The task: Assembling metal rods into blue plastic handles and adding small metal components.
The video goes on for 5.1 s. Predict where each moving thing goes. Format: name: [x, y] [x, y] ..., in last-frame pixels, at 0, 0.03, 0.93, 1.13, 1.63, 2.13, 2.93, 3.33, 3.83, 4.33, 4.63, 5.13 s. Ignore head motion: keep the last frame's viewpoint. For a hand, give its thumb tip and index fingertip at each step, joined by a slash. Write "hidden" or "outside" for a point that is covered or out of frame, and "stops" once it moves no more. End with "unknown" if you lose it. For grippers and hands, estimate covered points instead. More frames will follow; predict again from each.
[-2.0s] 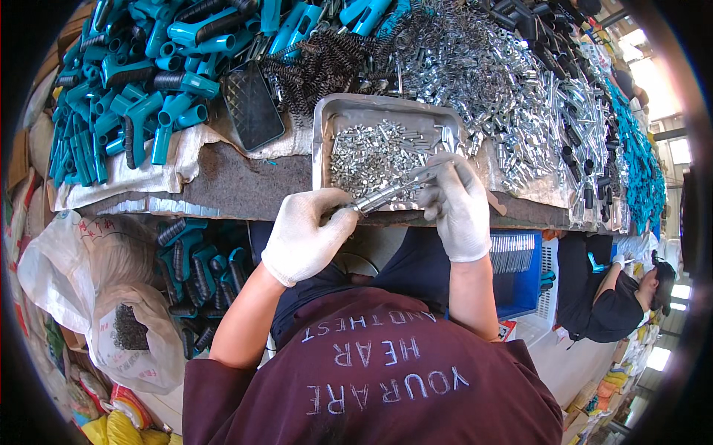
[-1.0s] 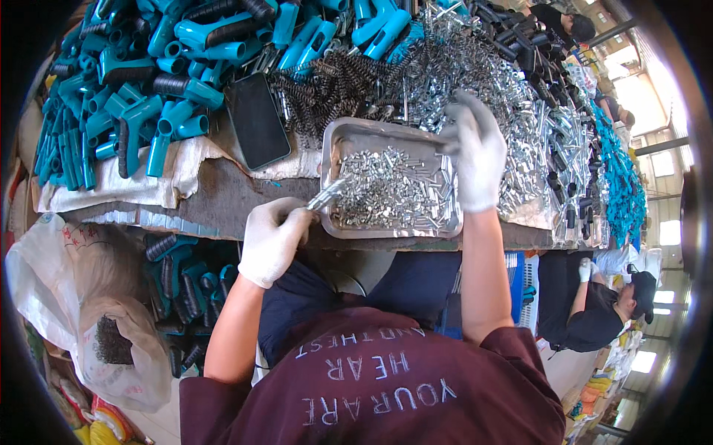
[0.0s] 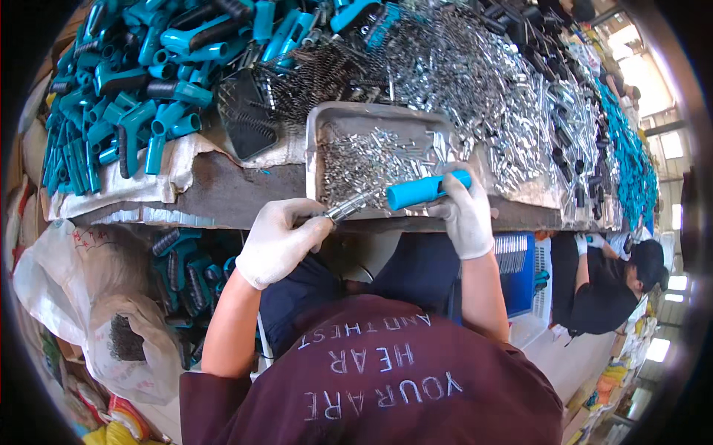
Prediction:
steel barrel with rod: [343, 209] [346, 212] hidden hidden hidden hidden hidden [364, 254] hidden hidden hidden hidden
teal slotted plastic sleeve: [428, 189] [426, 193] [385, 220] [370, 196] [368, 184] [386, 186] [401, 197] [419, 211] [422, 207] [411, 186] [394, 182] [413, 183]
left hand: [324, 222]/[327, 229] [330, 224]/[332, 231] [379, 229]/[384, 221] [361, 208]/[361, 198] [365, 202]/[362, 187] [383, 209]/[371, 185] [393, 206]/[394, 211] [405, 215]/[404, 235] [412, 221]/[400, 242] [405, 219]/[397, 212] [393, 219]/[377, 207] [406, 219]/[396, 173]
right hand: [446, 174]/[444, 165] [448, 179]/[444, 172] [414, 194]/[396, 197] [415, 167]/[419, 162] [398, 196]/[397, 189] [401, 190]/[406, 186] [412, 204]/[404, 202] [421, 205]/[415, 204] [421, 209]/[422, 196] [478, 156]/[477, 161] [463, 142]/[472, 153] [436, 201]/[451, 171]

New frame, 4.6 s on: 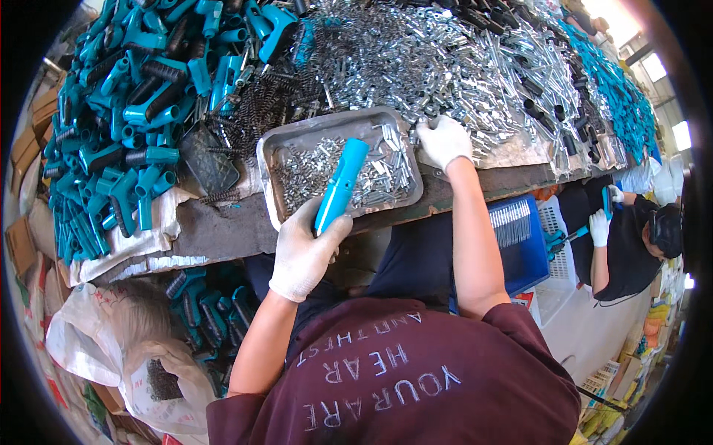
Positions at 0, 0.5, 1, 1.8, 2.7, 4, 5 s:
steel barrel with rod: hidden hidden hidden [403, 230] [391, 266] [411, 258] [400, 222]
teal slotted plastic sleeve: [342, 185] [360, 180] [360, 185] [424, 177] [373, 199] [389, 189] [409, 158]
left hand: [347, 220]/[336, 212] [360, 217]/[343, 176] [360, 220]/[348, 189] [345, 183]/[343, 178] [376, 198]/[368, 194] [381, 196]/[377, 195] [216, 207]/[215, 191]
right hand: [420, 123]/[436, 131] [377, 193]/[377, 160] [433, 165]/[441, 141] [446, 166]/[422, 165] [386, 200]/[362, 180] [407, 177]/[380, 198] [423, 152]/[400, 157]

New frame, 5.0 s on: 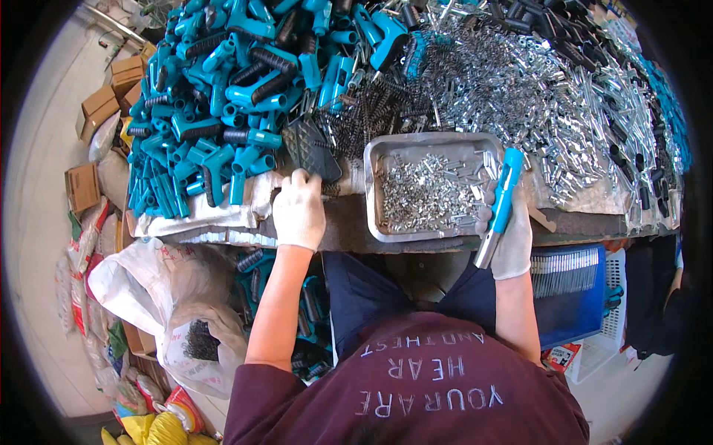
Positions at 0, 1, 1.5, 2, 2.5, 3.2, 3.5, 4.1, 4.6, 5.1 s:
steel barrel with rod: [487, 249] [472, 248] [480, 250] [479, 248] [479, 246] [477, 246] [477, 249] hidden hidden hidden
teal slotted plastic sleeve: [506, 190] [473, 192] [466, 188] [472, 200] [473, 197] [476, 200] [467, 204] [465, 206] [465, 201] [460, 228]
black plastic collar: hidden [418, 4] [462, 140] [470, 176] [472, 167] [477, 173] [464, 176] [462, 184] [463, 177] [449, 209]
teal and black pistol grip handle: [389, 37] [389, 37] [389, 37] [389, 37] [389, 37] [389, 37] [389, 37] [389, 37] [380, 19] [389, 127]
left hand: [314, 198]/[316, 183] [411, 19]/[398, 6] [458, 132]/[465, 98] [425, 158]/[430, 152] [379, 184]/[393, 179] [418, 203]/[414, 187] [410, 113]/[411, 102] [454, 65]/[433, 74] [396, 35]/[367, 19] [375, 128]/[373, 110]
right hand: [519, 187]/[498, 187] [479, 191]/[464, 193] [475, 194]/[460, 202] [479, 188]/[463, 185] [482, 172]/[467, 185] [486, 175]/[473, 188] [473, 182]/[460, 177] [465, 193]/[457, 186] [468, 185]/[456, 184] [451, 222]/[451, 202]

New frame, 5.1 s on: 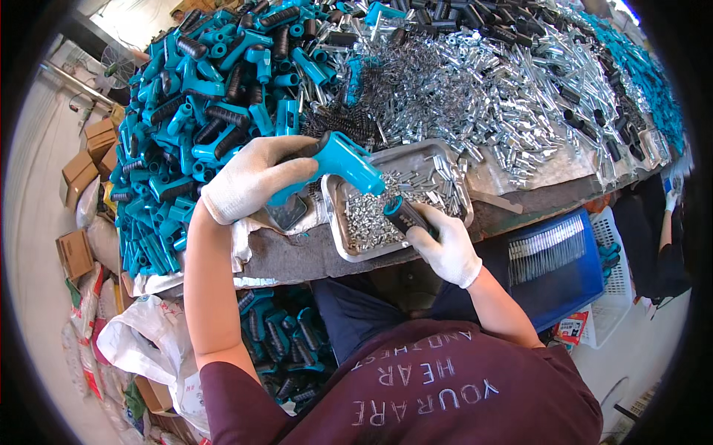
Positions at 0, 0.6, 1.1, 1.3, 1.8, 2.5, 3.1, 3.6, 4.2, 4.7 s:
steel barrel with rod: hidden hidden [454, 311] [463, 304] [480, 290] [468, 292] hidden hidden [515, 217] [493, 225]
teal slotted plastic sleeve: [421, 234] [415, 258] [431, 282] [447, 303] [459, 255] [458, 257] [477, 262] [501, 229] [551, 229] [535, 235]
black plastic collar: [407, 218] [402, 235] [416, 258] [427, 290] [445, 228] [454, 224] [489, 224] [502, 206] [574, 236] [563, 243]
teal and black pistol grip handle: [329, 158] [355, 180] [336, 210] [360, 224] [403, 170] [436, 151] [516, 132] [538, 138] [602, 248] [594, 260]
left hand: [312, 164]/[314, 146] [377, 183]/[359, 162] [213, 181]/[316, 183] [326, 148]/[374, 141] [355, 134]/[391, 146] [398, 133]/[385, 114] [518, 133]/[515, 102] [539, 118]/[536, 122] [470, 154]/[472, 151] [459, 227]/[458, 212]
right hand: [409, 230]/[409, 211] [408, 240]/[397, 241] [436, 242]/[395, 279] [443, 282]/[413, 308] [455, 230]/[443, 244] [459, 235]/[443, 246] [469, 278]/[452, 287] [474, 236]/[461, 231] [553, 218]/[518, 204] [508, 230]/[496, 211]

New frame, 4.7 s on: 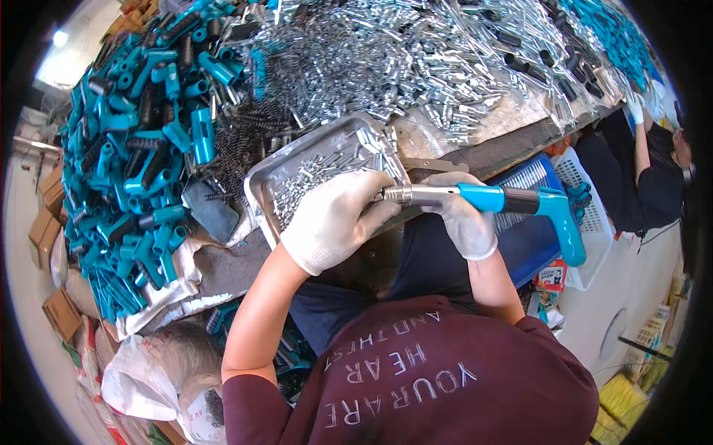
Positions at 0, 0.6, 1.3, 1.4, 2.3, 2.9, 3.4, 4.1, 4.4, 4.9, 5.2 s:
steel barrel with rod: [432, 196] [411, 223] [406, 216] [406, 215] [404, 272] hidden hidden hidden hidden hidden hidden
teal slotted plastic sleeve: [485, 198] [464, 217] [456, 209] [457, 209] [445, 244] [368, 258] hidden hidden hidden hidden hidden
black plastic collar: [520, 201] [504, 212] [493, 206] [493, 205] [489, 209] [375, 256] hidden hidden hidden hidden hidden
teal and black pistol grip handle: [560, 218] [551, 223] [543, 216] [543, 215] [585, 162] [397, 252] [375, 253] hidden hidden hidden [345, 298]
metal nozzle fitting: [394, 195] [376, 230] [355, 228] [354, 228] hidden hidden hidden hidden hidden hidden hidden
left hand: [390, 207]/[386, 191] [373, 262]/[365, 244] [358, 234]/[352, 206] [354, 226]/[348, 198] [407, 281]/[409, 271] [340, 252]/[335, 243] [331, 255]/[329, 248] [405, 273]/[403, 255] [396, 277]/[395, 259] [409, 263]/[406, 246] [362, 300]/[348, 300]
right hand: [450, 199]/[434, 179] [424, 230]/[409, 206] [419, 213]/[403, 200] [419, 212]/[403, 199] [396, 271]/[402, 265] [386, 262]/[396, 252] [369, 262]/[379, 252] [361, 272]/[366, 259] [355, 278]/[356, 264] [358, 276]/[358, 264] [382, 231]/[376, 239]

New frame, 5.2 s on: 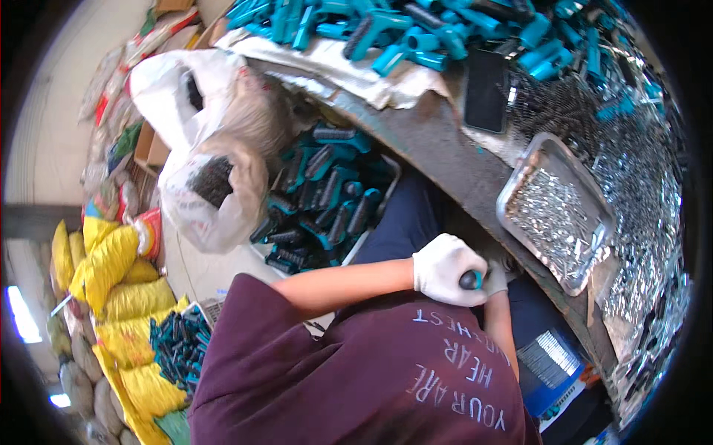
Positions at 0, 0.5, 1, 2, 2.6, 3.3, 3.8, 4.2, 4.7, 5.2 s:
teal and black pistol grip handle: [471, 280] [267, 217] [293, 257] hidden hidden hidden hidden hidden hidden hidden
steel plunger rod: hidden hidden hidden hidden [601, 283] [545, 254] [576, 222] [560, 228] [534, 264] hidden
short steel tube: hidden hidden hidden hidden hidden hidden [580, 288] [543, 262] [544, 270] [502, 150]
left hand: [479, 299]/[469, 283] [292, 228]/[291, 236] [298, 258]/[287, 263] [492, 173]/[485, 188] [587, 283]/[614, 257] [534, 259]/[532, 248] [581, 221]/[580, 218] [563, 251]/[573, 239] [532, 277]/[541, 256] [499, 158]/[492, 167]
right hand: [490, 255]/[480, 252] [490, 254]/[474, 250] [492, 259]/[479, 255] [640, 293]/[638, 304] [612, 297]/[613, 292] [647, 303]/[651, 299] [578, 305]/[587, 287] [548, 275]/[529, 271] [559, 260]/[551, 250] [607, 192]/[608, 211]

